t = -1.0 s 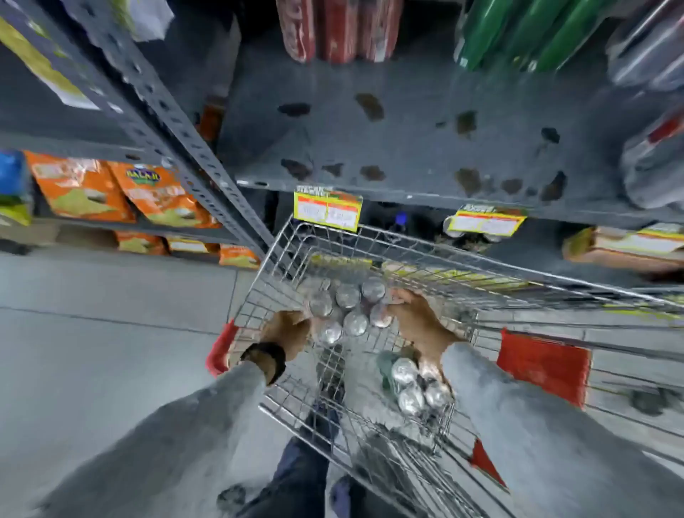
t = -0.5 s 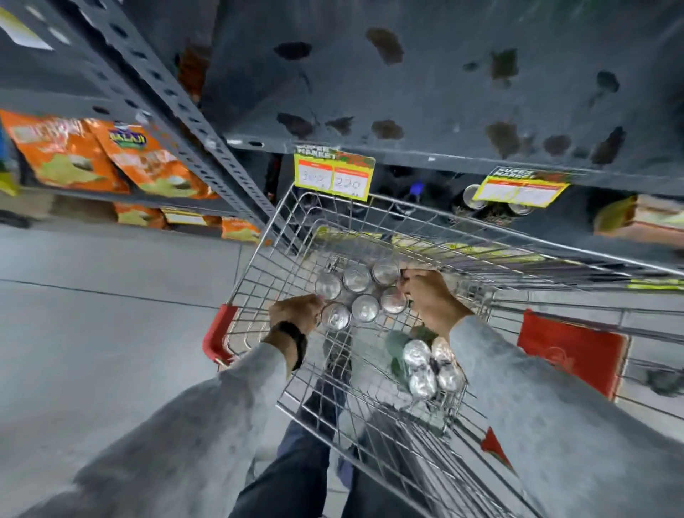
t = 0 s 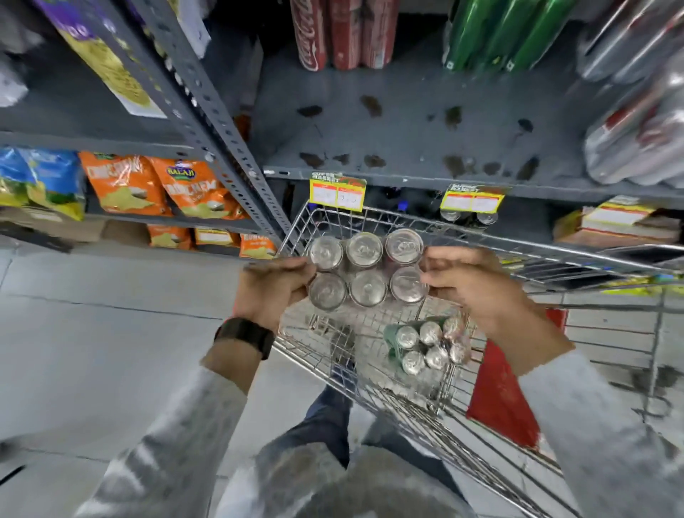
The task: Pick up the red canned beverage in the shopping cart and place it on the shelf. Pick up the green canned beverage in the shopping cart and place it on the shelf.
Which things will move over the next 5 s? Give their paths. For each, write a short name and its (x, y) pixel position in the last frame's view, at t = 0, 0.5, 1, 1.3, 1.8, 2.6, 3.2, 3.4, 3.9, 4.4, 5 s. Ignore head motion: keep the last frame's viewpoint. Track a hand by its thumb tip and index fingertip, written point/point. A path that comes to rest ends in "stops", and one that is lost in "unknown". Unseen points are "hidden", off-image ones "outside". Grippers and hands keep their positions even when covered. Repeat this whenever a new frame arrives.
six-pack of red Coca-Cola cans: (367, 273) (355, 115) (345, 96) (339, 97) stops
six-pack of green cans: (427, 346) (427, 346) (427, 346) (427, 346) (427, 346) (437, 333) (544, 136) (545, 90) (522, 94) (523, 105) (526, 112)
left hand: (314, 271)/(309, 262) (284, 116)/(291, 93) (298, 91)/(287, 62) (300, 116)/(280, 93) (396, 324)/(389, 329) (400, 320)/(401, 327) (441, 142)/(458, 131) (478, 86)/(492, 71) (472, 87)/(467, 90) (474, 88)/(467, 95) (474, 90)/(468, 104)
right hand: (420, 281)/(420, 253) (417, 103)/(423, 76) (391, 75)/(394, 72) (433, 94)/(444, 58) (460, 323)/(455, 319) (475, 320)/(468, 326) (622, 112)/(615, 95) (617, 57)/(606, 51) (579, 61)/(577, 60) (587, 71)/(571, 68) (588, 86)/(581, 79)

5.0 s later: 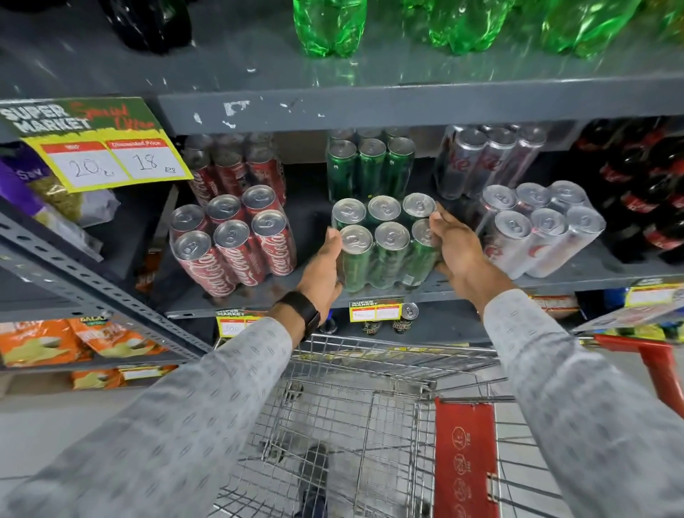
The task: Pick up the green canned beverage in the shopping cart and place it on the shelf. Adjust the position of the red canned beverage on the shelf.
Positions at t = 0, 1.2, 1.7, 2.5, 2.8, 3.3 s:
six-pack of green cans: (385, 241) (369, 243) stops
left hand: (337, 230)/(344, 235) (284, 225)/(276, 207) (158, 242)/(190, 248) (161, 246)/(194, 248) stops
right hand: (431, 215)/(429, 207) (399, 172)/(412, 154) (255, 223)/(279, 205) (247, 236)/(269, 219) (244, 237)/(270, 219) (247, 237)/(276, 219)

